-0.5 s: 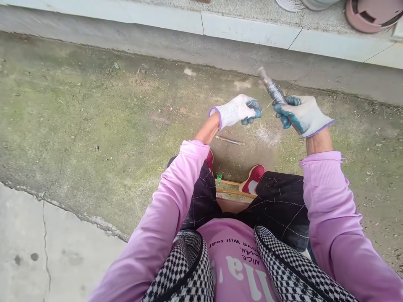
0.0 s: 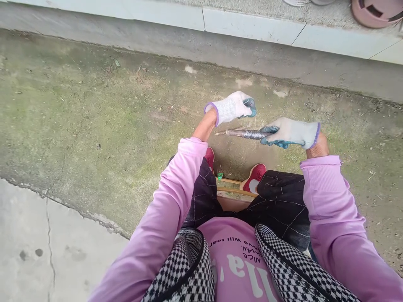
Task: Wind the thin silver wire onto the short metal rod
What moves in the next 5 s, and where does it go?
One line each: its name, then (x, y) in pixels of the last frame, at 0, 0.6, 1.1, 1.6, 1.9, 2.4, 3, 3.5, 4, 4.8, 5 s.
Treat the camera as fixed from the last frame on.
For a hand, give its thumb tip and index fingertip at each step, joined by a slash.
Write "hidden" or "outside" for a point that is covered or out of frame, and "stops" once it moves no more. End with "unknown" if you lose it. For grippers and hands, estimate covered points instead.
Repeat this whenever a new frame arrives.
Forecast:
short metal rod with silver wire coil: (252, 134) (288, 82) (258, 122) (296, 82) (251, 134) (298, 80) (273, 99) (258, 124) (273, 95) (261, 98) (261, 93)
thin stick with leftover wire: (231, 136) (231, 132) (231, 131) (232, 130) (233, 131) hidden hidden hidden hidden (233, 125) hidden
right hand: (257, 145)/(263, 142) (274, 105)/(282, 102) (264, 134)/(267, 132) (279, 109)/(281, 103) (259, 143)/(262, 141) (283, 102)/(287, 97) (272, 114)/(274, 113) (257, 138)/(263, 134) (269, 111)/(272, 109) (251, 115)/(262, 118) (257, 111)/(264, 108)

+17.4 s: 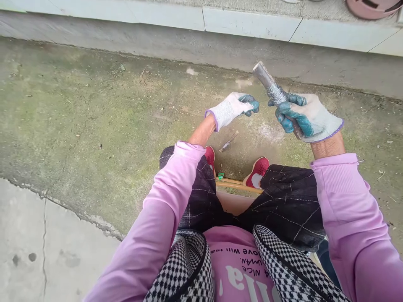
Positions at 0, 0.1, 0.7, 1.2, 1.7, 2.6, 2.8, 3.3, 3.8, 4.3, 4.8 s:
short metal rod with silver wire coil: (276, 96) (284, 89) (264, 131) (285, 86) (265, 121) (267, 121) (268, 105) (271, 120) (277, 96) (263, 132) (277, 94)
thin stick with leftover wire: (228, 143) (224, 141) (231, 145) (225, 142) (229, 142) (229, 143) (230, 143) (233, 137) (230, 130) (236, 137) (237, 135)
left hand: (258, 107)/(256, 108) (258, 107)/(255, 109) (250, 118)/(250, 119) (259, 110)/(257, 110) (253, 119)/(254, 120) (251, 124)/(255, 124) (263, 116)/(264, 116) (250, 115)/(249, 116) (264, 113)/(260, 116) (256, 113)/(253, 115) (260, 108)/(263, 113)
right hand: (268, 114)/(275, 107) (274, 108)/(282, 103) (262, 141)/(273, 138) (275, 103)/(283, 101) (270, 130)/(276, 131) (269, 131)/(273, 131) (268, 117)/(270, 117) (273, 138)/(275, 128) (269, 111)/(276, 107) (265, 145)/(270, 138) (264, 111)/(275, 106)

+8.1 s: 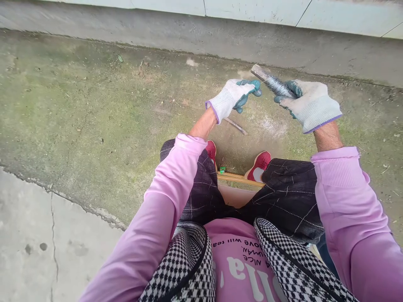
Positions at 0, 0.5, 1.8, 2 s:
short metal rod with silver wire coil: (277, 87) (273, 86) (266, 139) hidden
thin stick with leftover wire: (236, 128) (234, 130) (232, 135) (235, 140)
right hand: (272, 102)/(282, 99) (262, 102)/(272, 98) (270, 149)/(273, 141) unknown

